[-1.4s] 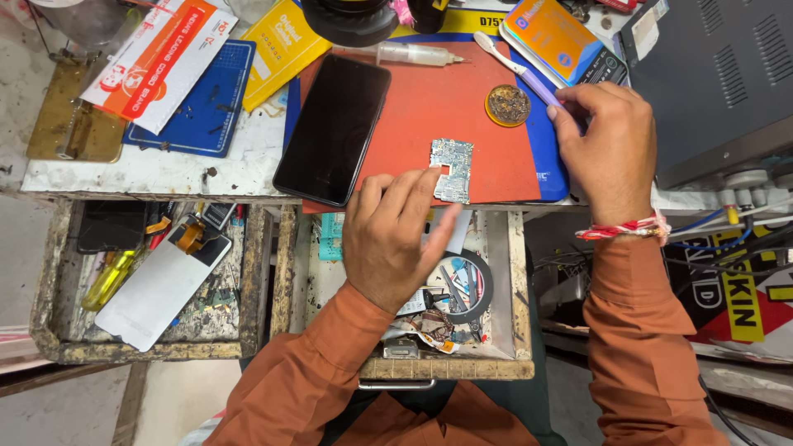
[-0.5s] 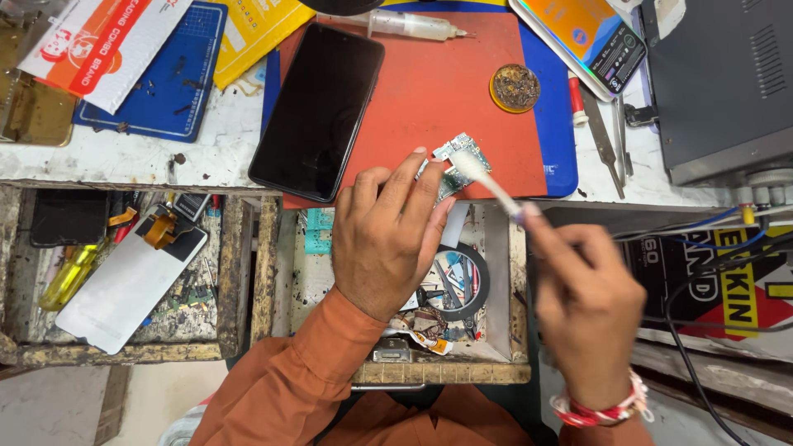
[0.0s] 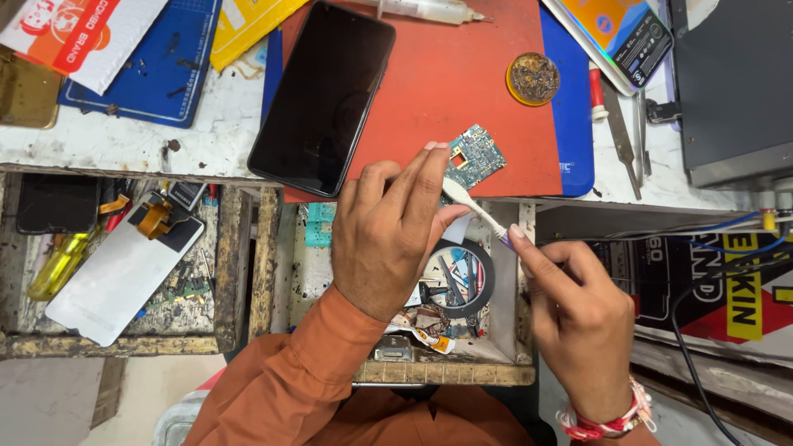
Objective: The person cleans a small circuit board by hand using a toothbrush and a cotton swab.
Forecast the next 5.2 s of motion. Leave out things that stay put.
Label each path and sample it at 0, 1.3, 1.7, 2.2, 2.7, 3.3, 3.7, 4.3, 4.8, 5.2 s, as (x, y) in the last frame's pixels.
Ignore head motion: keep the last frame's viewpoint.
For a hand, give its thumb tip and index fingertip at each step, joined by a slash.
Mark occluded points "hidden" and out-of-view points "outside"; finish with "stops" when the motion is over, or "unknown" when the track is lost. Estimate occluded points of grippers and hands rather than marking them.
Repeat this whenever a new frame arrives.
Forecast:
purple and white toothbrush: (511, 242) (524, 235) (543, 220) (539, 214) (530, 214) (541, 210) (554, 206) (538, 223) (548, 217) (518, 241)
left hand: (467, 213)/(442, 137) (468, 215)/(453, 167) (467, 215)/(448, 167) (463, 214)/(451, 146) (466, 213)/(445, 160) (465, 209)/(444, 147) (464, 207)/(442, 166) (458, 202)/(441, 187) (459, 204)/(445, 160) (454, 204)/(445, 150)
right hand: (539, 276)/(515, 232) (549, 270)/(523, 224) (544, 240)/(507, 185) (543, 235)/(496, 180) (535, 233)/(483, 200) (536, 222)/(496, 191) (556, 234)/(513, 179) (533, 245)/(498, 199) (544, 242)/(508, 189) (525, 264)/(476, 205)

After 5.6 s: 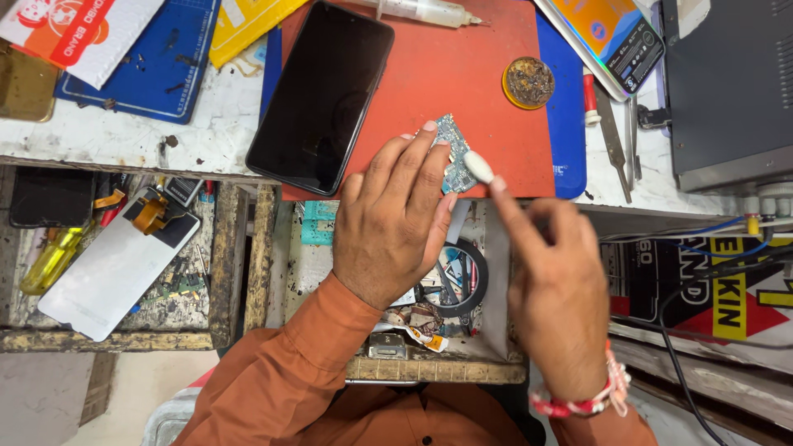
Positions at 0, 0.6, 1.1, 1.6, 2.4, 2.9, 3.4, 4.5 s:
purple and white toothbrush: (524, 225) (524, 219) (519, 225) (517, 233) (519, 240) (511, 274) (492, 272) (494, 266)
left hand: (452, 199)/(444, 141) (453, 199)/(439, 126) (454, 203)/(441, 128) (454, 200)/(440, 124) (444, 195)/(445, 125) (449, 195)/(435, 128) stops
right hand: (526, 249)/(489, 190) (525, 249)/(493, 185) (523, 249)/(495, 185) (521, 259)/(491, 194) (513, 259)/(496, 221) (484, 280)/(483, 247) (482, 270)/(481, 227) (491, 264)/(490, 227)

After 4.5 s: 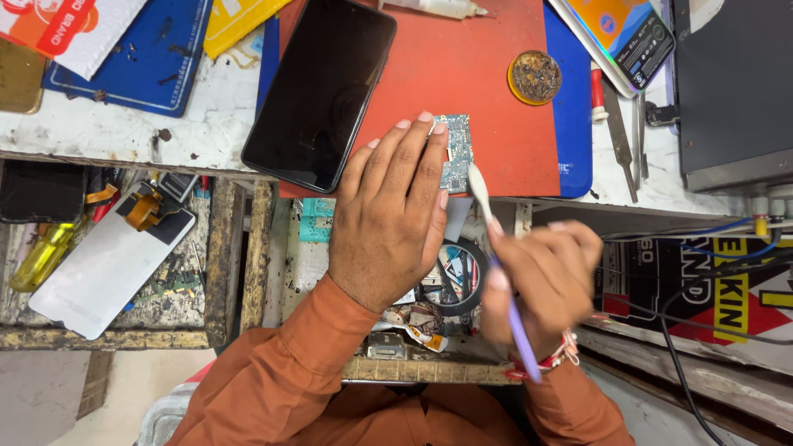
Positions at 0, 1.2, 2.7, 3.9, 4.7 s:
purple and white toothbrush: (498, 268) (495, 278) (489, 256) (506, 251) (489, 267)
right hand: (495, 266)/(494, 228) (491, 273)/(486, 233) (487, 260)/(486, 219) (500, 252)/(502, 209) (481, 262)/(481, 225)

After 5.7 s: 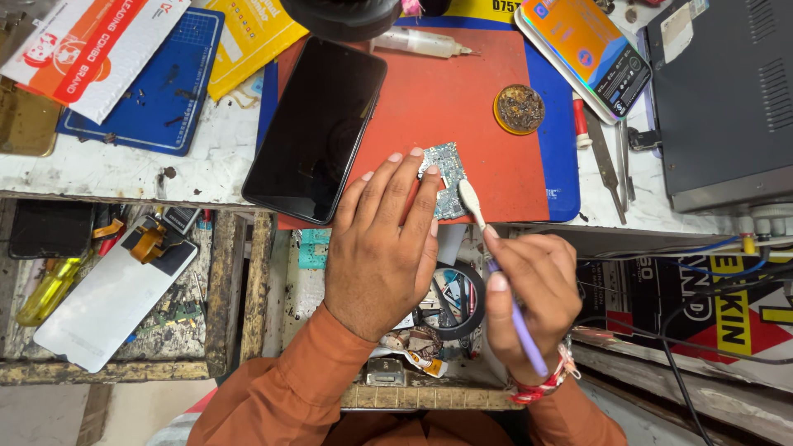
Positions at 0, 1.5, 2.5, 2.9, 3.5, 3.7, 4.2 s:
purple and white toothbrush: (498, 273) (488, 284) (487, 290) (484, 288) (492, 284) (494, 276) (491, 269)
left hand: (430, 228)/(434, 167) (444, 226)/(435, 181) (440, 229)/(436, 182) stops
right hand: (496, 273)/(493, 232) (485, 279)/(477, 243) (481, 288)/(476, 251) (477, 287)/(475, 248) (486, 282)/(482, 247) (490, 274)/(490, 237) (492, 267)/(487, 225)

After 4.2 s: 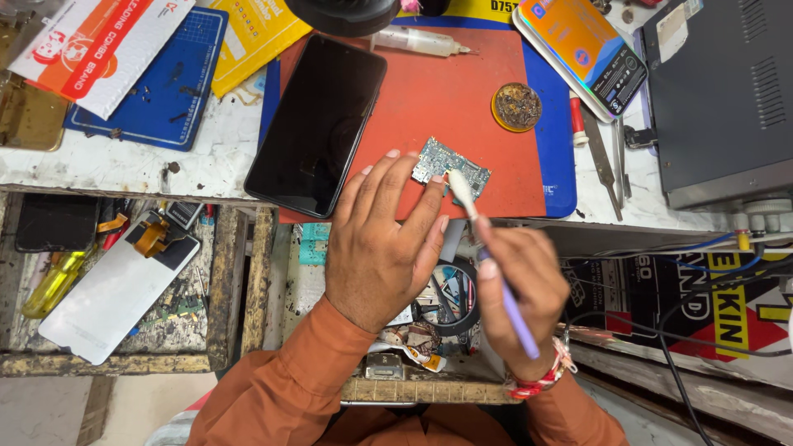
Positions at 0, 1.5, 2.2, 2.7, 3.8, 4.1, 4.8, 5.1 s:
purple and white toothbrush: (488, 260) (512, 253) (495, 240) (506, 266) (507, 277) (497, 268) (490, 266) (492, 275)
small green circuit board: (451, 172) (463, 173) (463, 172) (468, 175) (464, 192) (467, 190) (459, 201) (456, 198)
left hand: (442, 222)/(439, 178) (438, 231)/(452, 187) (438, 232)/(453, 188) (439, 228)/(453, 191) (471, 214)/(469, 147) (464, 213)/(463, 142) (461, 223)/(462, 148) (452, 221)/(454, 148)
right hand: (489, 258)/(484, 217) (510, 249)/(511, 210) (477, 246)/(492, 205) (499, 264)/(504, 219) (502, 260)/(501, 232) (489, 263)/(493, 235) (481, 273)/(488, 234) (487, 277)/(487, 241)

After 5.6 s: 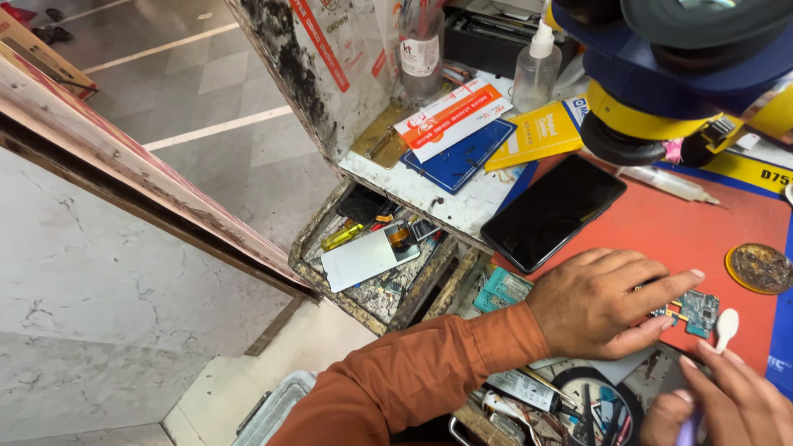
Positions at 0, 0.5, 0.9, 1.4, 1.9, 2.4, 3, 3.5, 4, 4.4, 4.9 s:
purple and white toothbrush: (698, 409) (706, 381) (700, 397) (704, 378) (705, 386) (704, 375) (732, 370) outside outside outside outside
small green circuit board: (684, 307) (685, 297) (693, 297) (701, 299) (701, 299) (698, 296) (688, 291) (688, 289) (693, 288) (690, 288) (686, 293)
left hand: (664, 327)/(700, 273) (670, 318)/(705, 262) (679, 323)/(712, 262) (686, 319)/(724, 251) (684, 319)/(723, 255) (680, 324)/(731, 289) (675, 316)/(717, 283) (666, 308)/(713, 241) (668, 305)/(717, 235) (666, 307)/(714, 239) (664, 310)/(714, 243)
right hand: (682, 390)/(690, 369) (686, 379)/(691, 361) (694, 380)/(704, 352) (697, 376)/(706, 348) (696, 376)/(700, 345) (692, 376)/(710, 343) (715, 345)/(732, 305) (744, 321)/(723, 283) (769, 318)/(722, 286) (762, 320)/(716, 292) (761, 323)/(723, 300)

